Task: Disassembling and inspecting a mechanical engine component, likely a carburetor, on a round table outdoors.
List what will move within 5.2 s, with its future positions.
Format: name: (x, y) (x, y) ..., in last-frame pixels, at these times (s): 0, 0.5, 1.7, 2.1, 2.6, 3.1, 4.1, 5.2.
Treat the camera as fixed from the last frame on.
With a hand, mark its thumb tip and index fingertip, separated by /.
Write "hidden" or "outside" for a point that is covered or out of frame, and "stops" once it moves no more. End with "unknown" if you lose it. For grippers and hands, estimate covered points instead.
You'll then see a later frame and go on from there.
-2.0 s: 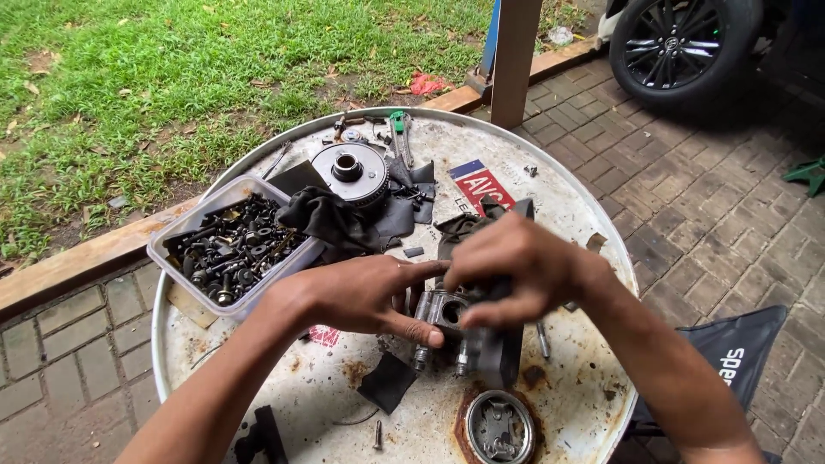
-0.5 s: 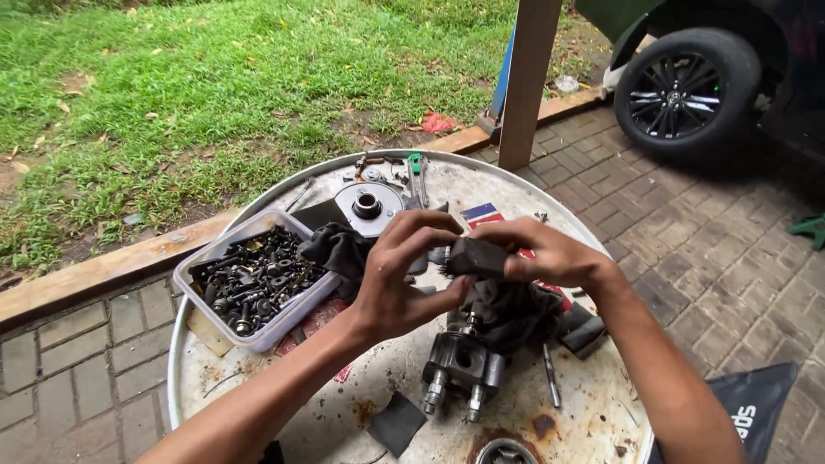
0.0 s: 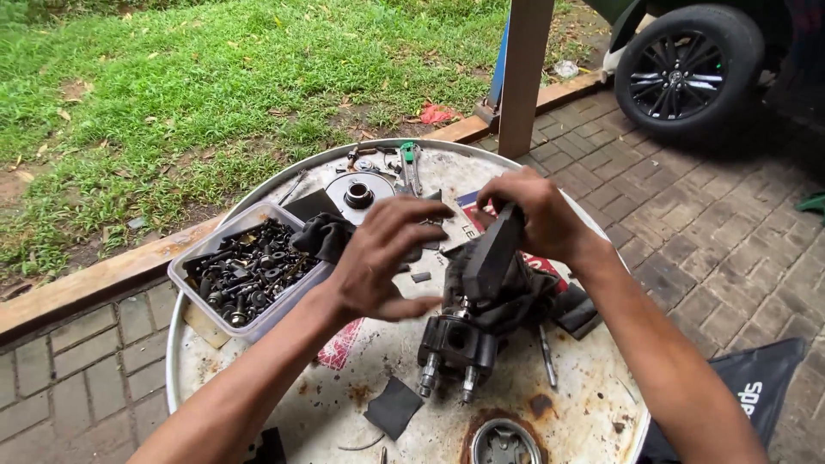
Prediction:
long dark grey sharpening stone: (494, 254) (498, 302) (502, 343) (499, 331) (503, 366) (493, 374) (495, 318) (496, 332)
left hand: (452, 305)/(448, 242) (447, 246)/(441, 277) (461, 297)/(459, 297) (461, 290)/(468, 299) (456, 293)/(458, 300) (456, 289)/(467, 296) (467, 285)/(477, 293) (456, 283)/(476, 278)
right hand: (476, 218)/(475, 208) (464, 246)/(486, 241) (452, 266)/(450, 258) (460, 258)/(448, 251) (445, 288)/(432, 289) (441, 297)/(426, 294) (460, 254)/(447, 257) (461, 268)/(450, 269)

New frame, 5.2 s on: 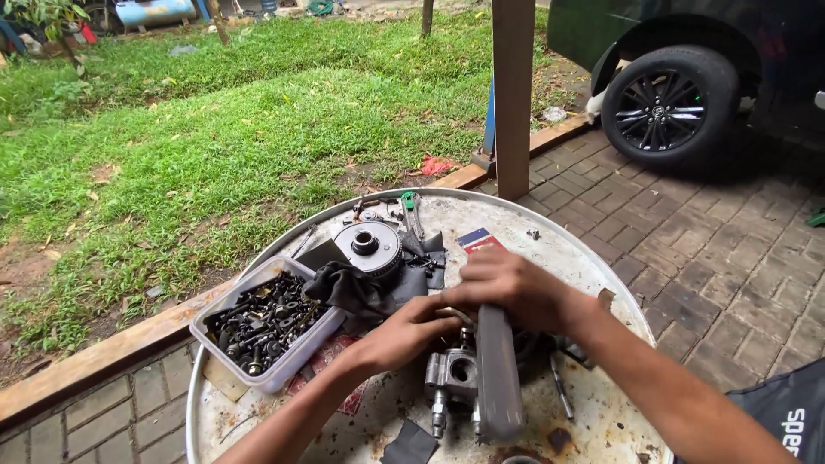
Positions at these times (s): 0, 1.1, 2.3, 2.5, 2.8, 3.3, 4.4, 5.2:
long dark grey sharpening stone: (498, 363) (495, 364) (497, 357) (492, 322) (489, 353) (486, 333) (482, 394) (491, 340)
left hand: (457, 319)/(476, 313) (471, 339)/(484, 336) (463, 323)/(479, 327) (463, 324)/(477, 326) (467, 325)/(475, 326) (468, 326)/(474, 337) (461, 323)/(477, 323) (464, 322)/(476, 330)
right hand: (458, 303)/(449, 305) (458, 312)/(449, 304) (456, 298)/(457, 302) (466, 271)/(472, 276) (463, 292)/(450, 289) (475, 274)/(458, 275) (447, 335)/(432, 331) (465, 279)/(456, 279)

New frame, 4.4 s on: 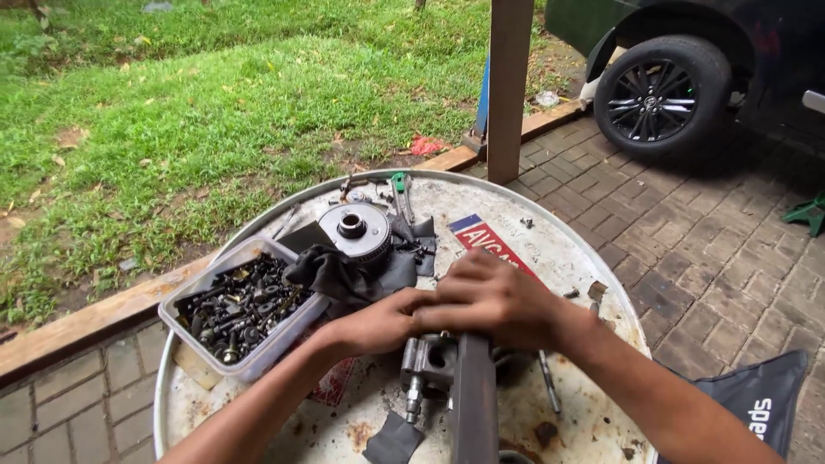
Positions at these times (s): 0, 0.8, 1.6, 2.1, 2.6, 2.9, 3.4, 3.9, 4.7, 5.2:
long dark grey sharpening stone: (474, 393) (484, 335) (489, 333) (485, 347) (483, 376) (483, 353) (483, 373) (484, 381) (490, 395) (489, 362)
left hand: (453, 315)/(468, 315) (456, 314)/(467, 322) (461, 316)/(470, 329) (461, 314)/(473, 327) (457, 314)/(475, 323) (461, 315)/(473, 324) (462, 318)/(474, 330) (459, 316)/(474, 325) (455, 319)/(461, 325) (457, 317)/(470, 330)
right hand: (440, 331)/(423, 324) (459, 271)/(450, 269) (459, 274)/(448, 272) (457, 285)/(443, 280) (445, 309)/(438, 301) (456, 286)/(444, 284) (449, 306)/(435, 298) (448, 311)/(434, 304) (443, 317)/(432, 314) (449, 291)/(441, 291)

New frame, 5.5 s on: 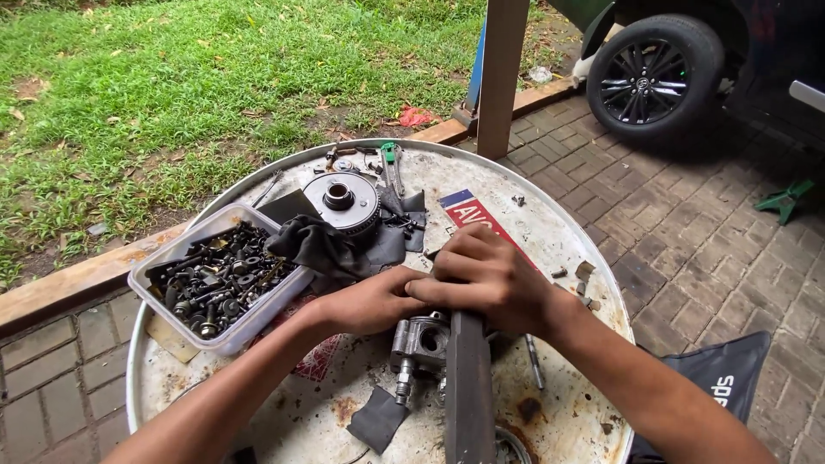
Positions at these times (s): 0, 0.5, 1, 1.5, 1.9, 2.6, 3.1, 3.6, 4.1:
long dark grey sharpening stone: (468, 379) (472, 355) (476, 309) (476, 302) (477, 305) (473, 361) (472, 329) (475, 345) (482, 390)
left hand: (433, 301)/(447, 305) (445, 293)/(460, 306) (442, 292)/(454, 307) (447, 296)/(464, 305) (443, 297)/(458, 306) (447, 298)/(466, 304) (445, 293)/(456, 304) (448, 297)/(464, 304) (434, 298)/(454, 292)
right hand: (420, 291)/(420, 294) (434, 287)/(422, 278) (456, 251)/(438, 247) (457, 247)/(440, 238) (458, 248)/(438, 238) (432, 297)/(414, 285) (444, 265)/(424, 261) (437, 272)/(418, 272) (419, 295)/(416, 305)

